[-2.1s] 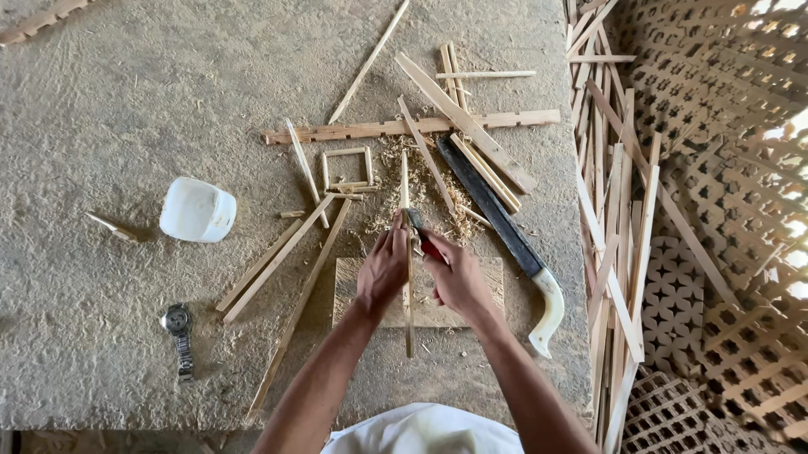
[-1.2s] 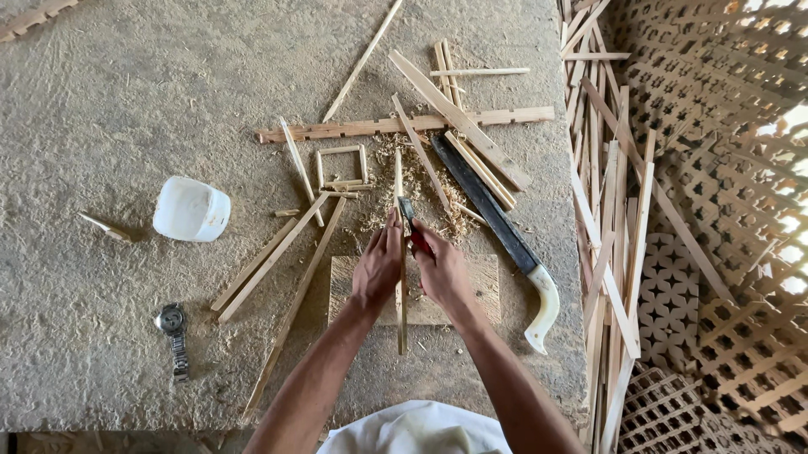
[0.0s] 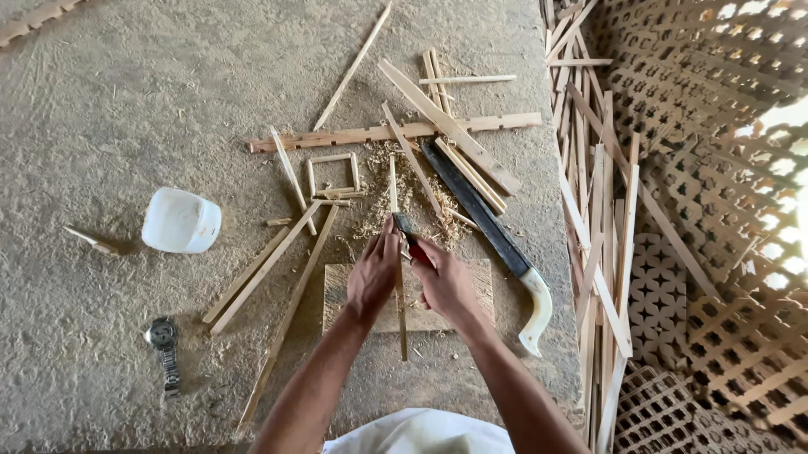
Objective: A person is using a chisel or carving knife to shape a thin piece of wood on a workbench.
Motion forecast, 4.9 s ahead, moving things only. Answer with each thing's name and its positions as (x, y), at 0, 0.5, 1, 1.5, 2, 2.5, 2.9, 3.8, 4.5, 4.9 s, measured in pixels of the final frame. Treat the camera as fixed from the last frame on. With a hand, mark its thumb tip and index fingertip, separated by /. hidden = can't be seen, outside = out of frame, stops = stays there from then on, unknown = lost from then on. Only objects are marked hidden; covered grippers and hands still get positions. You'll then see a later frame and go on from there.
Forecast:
red-handled utility knife: (415, 250) (412, 248) (410, 237) (407, 221) (409, 223) (416, 253) (415, 249) (419, 251) (415, 248) (414, 245)
left hand: (405, 248)/(398, 244) (404, 249)/(399, 241) (405, 251)/(397, 245) (402, 250)/(397, 245) (383, 246)/(400, 220) (395, 245)/(396, 246) (394, 245)/(398, 240) (393, 253)/(399, 231) (393, 252)/(401, 246) (384, 257)/(398, 233)
right hand: (416, 263)/(415, 236) (416, 260)/(415, 234) (414, 247)/(412, 222) (408, 229)/(405, 205) (406, 233)/(406, 209) (413, 264)/(413, 240) (415, 265)/(415, 239) (418, 262)/(416, 237) (417, 260)/(414, 235) (417, 255)/(414, 231)

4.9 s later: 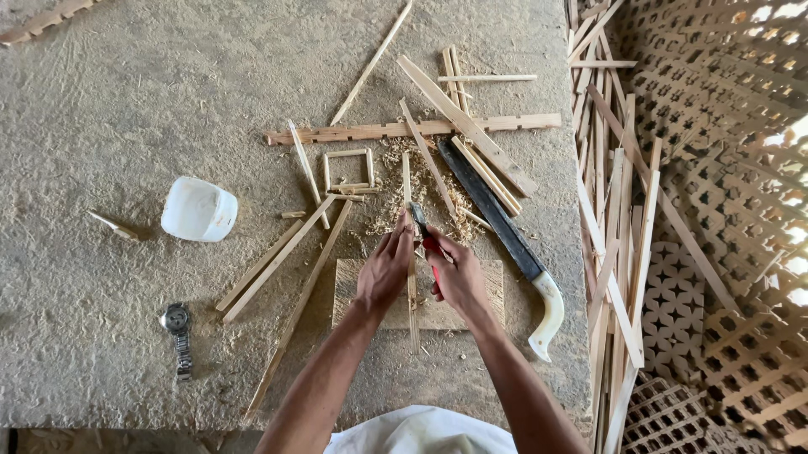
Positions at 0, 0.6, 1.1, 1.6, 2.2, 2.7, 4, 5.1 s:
red-handled utility knife: (428, 242) (432, 231) (432, 246) (430, 245) (428, 217) (432, 238) (427, 219) (424, 239)
left hand: (397, 253)/(412, 230) (410, 254)/(416, 232) (407, 250)/(413, 232) (402, 253)/(413, 231) (415, 235)/(419, 218) (417, 248)/(414, 247) (424, 242)/(412, 239) (412, 251)/(407, 243)
right hand: (431, 253)/(429, 229) (433, 242)/(432, 218) (435, 257)/(432, 235) (431, 256)/(430, 234) (428, 224)/(428, 204) (435, 253)/(432, 230) (426, 229)/(425, 205) (428, 252)/(427, 227)

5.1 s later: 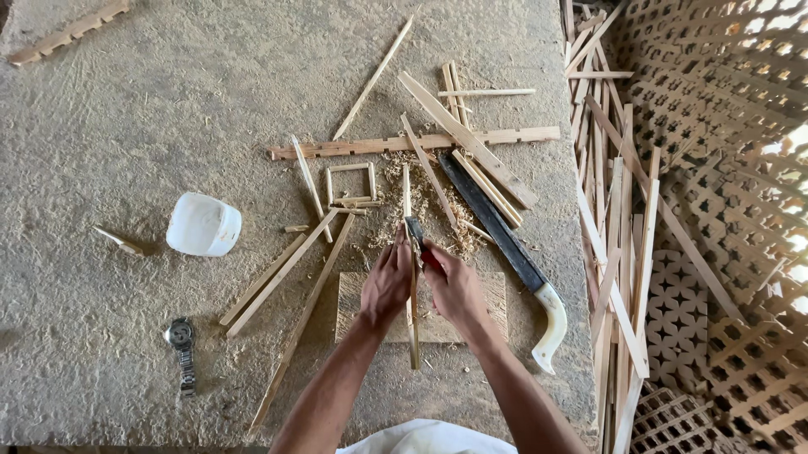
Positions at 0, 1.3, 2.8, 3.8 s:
red-handled utility knife: (425, 253) (422, 227) (424, 248) (424, 245)
right hand: (430, 267)/(428, 241) (425, 233)/(421, 212) (430, 260)/(427, 236) (429, 255)/(426, 234)

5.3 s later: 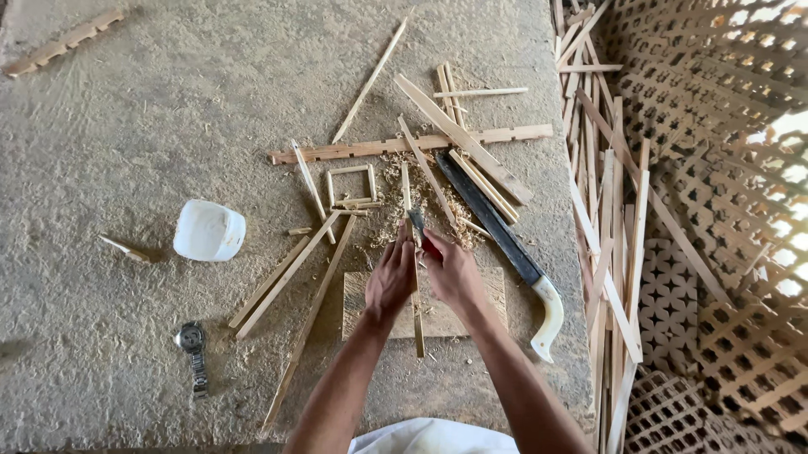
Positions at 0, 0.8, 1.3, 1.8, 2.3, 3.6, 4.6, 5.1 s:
red-handled utility knife: (425, 242) (421, 233) (421, 212) (429, 245) (425, 243) (419, 217) (431, 253) (424, 246)
left hand: (422, 253)/(413, 254) (415, 253)/(415, 250) (426, 251)/(415, 238) (422, 258)/(408, 255) (425, 254)/(410, 249) (423, 254)/(411, 238) (418, 261)/(413, 237) (414, 271)/(413, 240)
right hand: (429, 255)/(426, 232) (424, 245)/(420, 219) (421, 217)/(418, 200) (431, 255)/(428, 233) (428, 253)/(426, 229) (418, 225)/(416, 206) (431, 268)/(434, 243) (427, 257)/(426, 233)

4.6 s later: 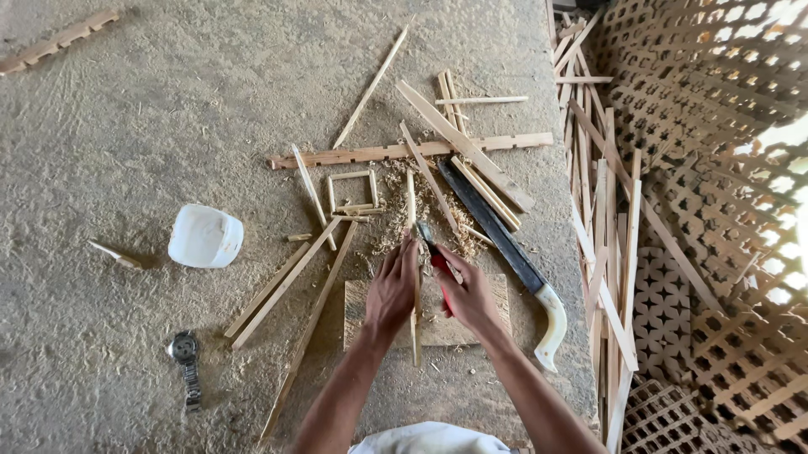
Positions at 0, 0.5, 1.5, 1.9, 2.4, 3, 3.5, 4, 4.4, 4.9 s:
red-handled utility knife: (437, 260) (428, 252) (431, 247) (429, 237) (437, 246) (434, 270) stops
left hand: (421, 268)/(416, 244) (417, 278)/(417, 246) (416, 279)/(418, 243) (415, 278)/(419, 245) (423, 271)/(424, 247) (416, 273)/(411, 267) stops
right hand: (436, 274)/(439, 250) (432, 264)/(430, 239) (432, 252)/(432, 230) (430, 245)/(430, 226) (435, 252)/(435, 229) (434, 284)/(433, 258) stops

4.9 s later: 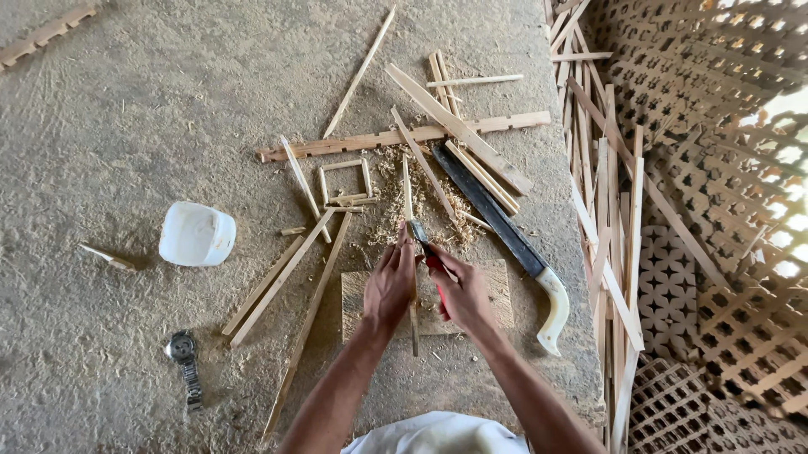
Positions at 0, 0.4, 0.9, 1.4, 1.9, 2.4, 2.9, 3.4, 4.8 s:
red-handled utility knife: (432, 261) (427, 244) (432, 256) (431, 259) (429, 254) (426, 252) (427, 251) (428, 258) (425, 244)
left hand: (420, 263)/(414, 259) (414, 265)/(411, 267) (421, 262)/(414, 263) (423, 261)/(414, 258) (419, 262)/(411, 263) (411, 266)/(411, 262) (403, 265)/(411, 252) (411, 259)/(406, 258) (420, 257)/(413, 257)
right hand: (433, 273)/(430, 249) (431, 253)/(431, 230) (433, 270)/(432, 246) (432, 273)/(430, 248) (430, 265)/(429, 243) (429, 256)/(428, 236) (427, 258)/(428, 238) (430, 268)/(428, 244) (429, 256)/(428, 232)

